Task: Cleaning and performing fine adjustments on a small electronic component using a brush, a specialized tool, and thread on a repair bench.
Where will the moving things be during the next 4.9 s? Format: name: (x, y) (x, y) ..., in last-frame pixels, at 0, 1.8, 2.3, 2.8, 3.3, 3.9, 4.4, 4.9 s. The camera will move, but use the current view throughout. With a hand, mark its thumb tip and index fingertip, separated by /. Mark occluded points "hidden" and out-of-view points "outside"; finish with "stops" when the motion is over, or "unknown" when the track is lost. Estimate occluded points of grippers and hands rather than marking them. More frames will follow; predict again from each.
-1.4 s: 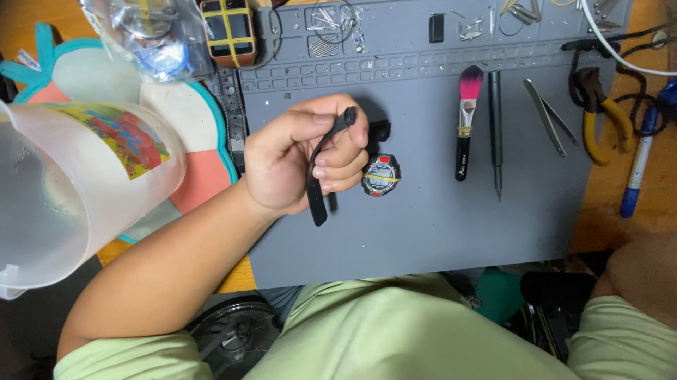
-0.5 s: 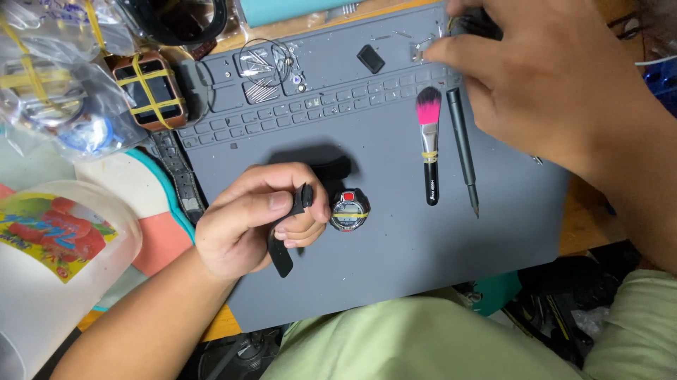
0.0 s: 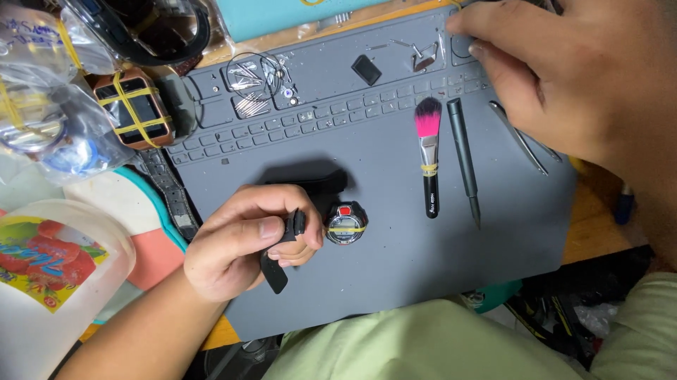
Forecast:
long black watch strap: (271, 259) (272, 264) (284, 260) (293, 267) (308, 279) (316, 281) (335, 254) (339, 268)
thin metal spring bar: hidden hidden hidden hidden hidden (350, 240) (358, 246) (363, 250)
left hand: (277, 226)/(314, 242) (282, 229)/(321, 243) (291, 232)/(328, 204) (293, 248)/(324, 204) (313, 255)/(337, 219) (327, 254)/(343, 225) (332, 264)/(346, 237) (334, 278)/(349, 252)
right hand: (479, 31)/(461, 19) (413, 36)/(458, 46) unknown

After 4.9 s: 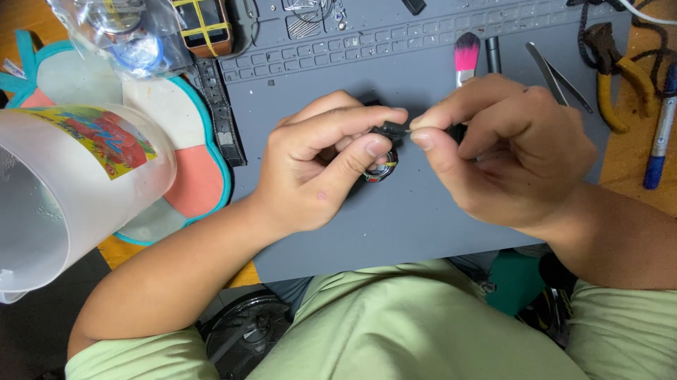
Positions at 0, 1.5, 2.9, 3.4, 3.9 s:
long black watch strap: (387, 132) (383, 170) (373, 117) (375, 121) (336, 177)
pink-bristled brush: (465, 63) (465, 63) (446, 124) (472, 134) (468, 151)
left hand: (382, 141)/(399, 116) (373, 170)/(390, 163) (364, 118)/(385, 113) (370, 123)/(390, 122) (365, 115)/(381, 134)
right hand: (422, 130)/(464, 158) (414, 174)/(442, 178) (469, 132)/(441, 134) (460, 150)/(445, 118) (459, 161)/(439, 128)

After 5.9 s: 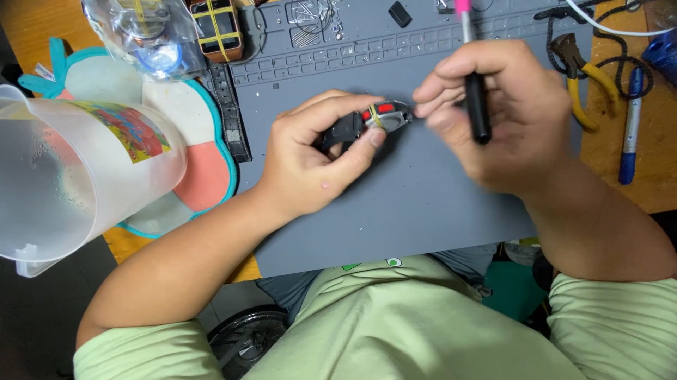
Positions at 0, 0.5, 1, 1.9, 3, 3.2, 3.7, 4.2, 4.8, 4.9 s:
long black watch strap: (338, 132) (328, 112) (329, 113) (331, 115) (329, 111) (326, 121) (346, 210) (361, 138) (368, 150) (368, 150)
digital watch case with red buttons: (385, 117) (370, 104) (368, 104) (371, 108) (368, 104) (369, 105) (395, 230) (399, 136) (406, 139) (406, 138)
pink-bristled brush: (472, 69) (495, 102) (492, 96) (473, 109) (489, 107) (479, 104) (446, 126) (431, 130) stops
left hand: (381, 132)/(384, 106) (366, 112)/(372, 101) (367, 113)/(373, 104) (368, 115)/(376, 106) (364, 109)/(371, 104) (366, 118)/(368, 102) (382, 238)/(406, 215) (395, 146)/(400, 143) (391, 160)/(400, 127) (391, 160)/(401, 125)
right hand: (432, 116)/(448, 75) (478, 109)/(460, 83) (473, 97)/(455, 82) (468, 96)/(455, 91) (463, 118)/(457, 88) (457, 90)/(456, 102) (432, 130)/(435, 89) (420, 123)/(415, 94) (385, 158)/(394, 114) (388, 159)/(396, 113)

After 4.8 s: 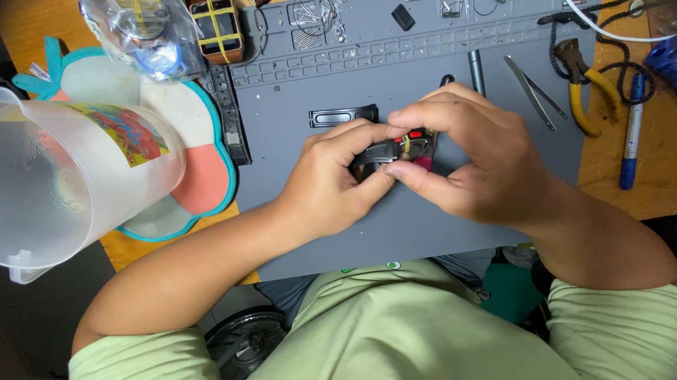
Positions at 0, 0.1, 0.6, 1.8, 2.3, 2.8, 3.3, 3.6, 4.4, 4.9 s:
long black watch strap: (370, 154) (370, 154) (395, 154) (420, 123) (514, 106) (446, 64) (341, 35) (341, 35) (341, 19) (445, 58)
digital watch case with red buttons: (410, 145) (410, 144) (388, 139) (364, 125) (354, 137) (343, 129) (360, 158) (365, 165) stops
left hand: (394, 165)/(403, 132) (394, 165)/(405, 130) (387, 168)/(406, 140) (381, 132)/(387, 110) (390, 142)/(388, 140) (372, 129)/(370, 128) (397, 168)/(390, 171) (403, 180)/(394, 181) (394, 173)/(393, 177) (373, 126)/(386, 143)
right hand: (388, 163)/(399, 119) (392, 165)/(400, 118) (444, 168)/(496, 117) (401, 126)/(419, 110) (398, 140)/(393, 127) (391, 163)/(412, 130) (418, 90)/(411, 78) (422, 80)/(411, 67) outside/(368, 23) (446, 51)/(442, 75)

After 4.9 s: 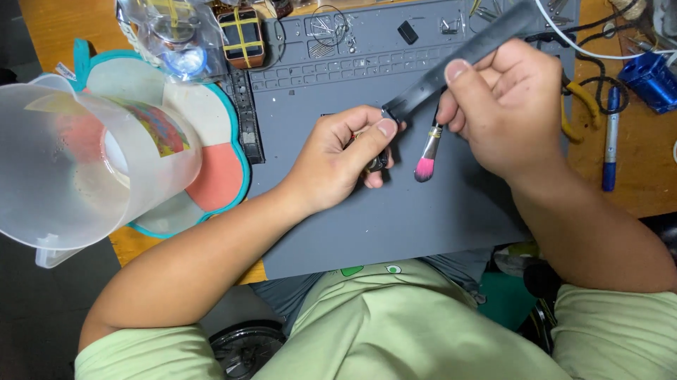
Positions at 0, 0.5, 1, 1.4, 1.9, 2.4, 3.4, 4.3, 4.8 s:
long black watch strap: (455, 63) (482, 121) (500, 152) (487, 149) (503, 135) (492, 143) (504, 141) (484, 158) (483, 159)
digital watch case with red buttons: (377, 158) (370, 152) (380, 163) (378, 144) (372, 121) (375, 124) (384, 129) stops
left hand: (390, 123)/(399, 140) (401, 143)/(398, 163) (395, 140)/(408, 156) (380, 135)/(394, 132) (382, 119)/(392, 99) (384, 129)/(394, 102) (392, 139)/(398, 108) (399, 145)/(390, 110) (397, 143)/(388, 110)
right hand: (454, 59)/(450, 80) (404, 159)/(399, 122) (411, 148)/(416, 136) (403, 146)/(410, 118) (408, 140)/(428, 114) (411, 135)/(422, 113) (427, 128)/(435, 113) (423, 122)/(423, 124) (417, 125)/(418, 128)

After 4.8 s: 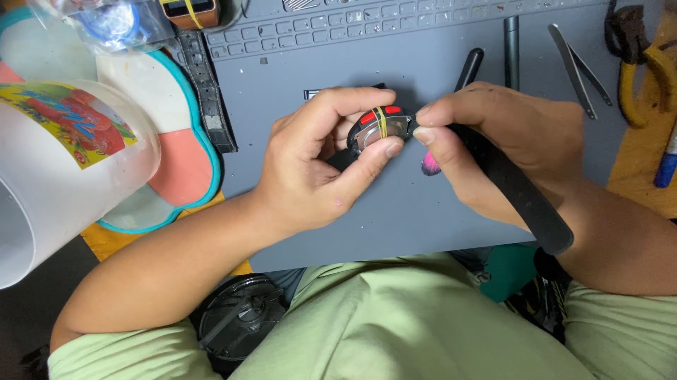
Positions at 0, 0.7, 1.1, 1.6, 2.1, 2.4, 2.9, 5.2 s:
long black watch strap: (513, 182) (476, 165) (481, 172) (486, 170) (438, 167) (426, 133) (451, 176) (450, 204)
digital watch case with red buttons: (381, 129) (369, 123) (366, 125) (367, 124) (326, 109) (293, 87) (342, 115) (360, 137)
dark gray precision screwdriver: (511, 56) (511, 56) (511, 56) (511, 56) (511, 56) (511, 56) (569, 66) hidden
small metal screwdriver bit: hidden hidden hidden hidden hidden (526, 187) (530, 135) (513, 79)
left hand: (397, 145)/(385, 101) (382, 133)/(395, 107) (381, 137)/(392, 105) (395, 139)/(393, 99) (364, 115)/(353, 83) (339, 85)/(321, 52) (382, 126)/(372, 97) (391, 153)/(386, 129)
right hand: (425, 122)/(426, 125) (422, 131)/(414, 131) (408, 132)/(413, 125) (407, 128)/(408, 127) (439, 140)/(440, 55) outside/(666, 45) (607, 13)/(603, 32) unknown

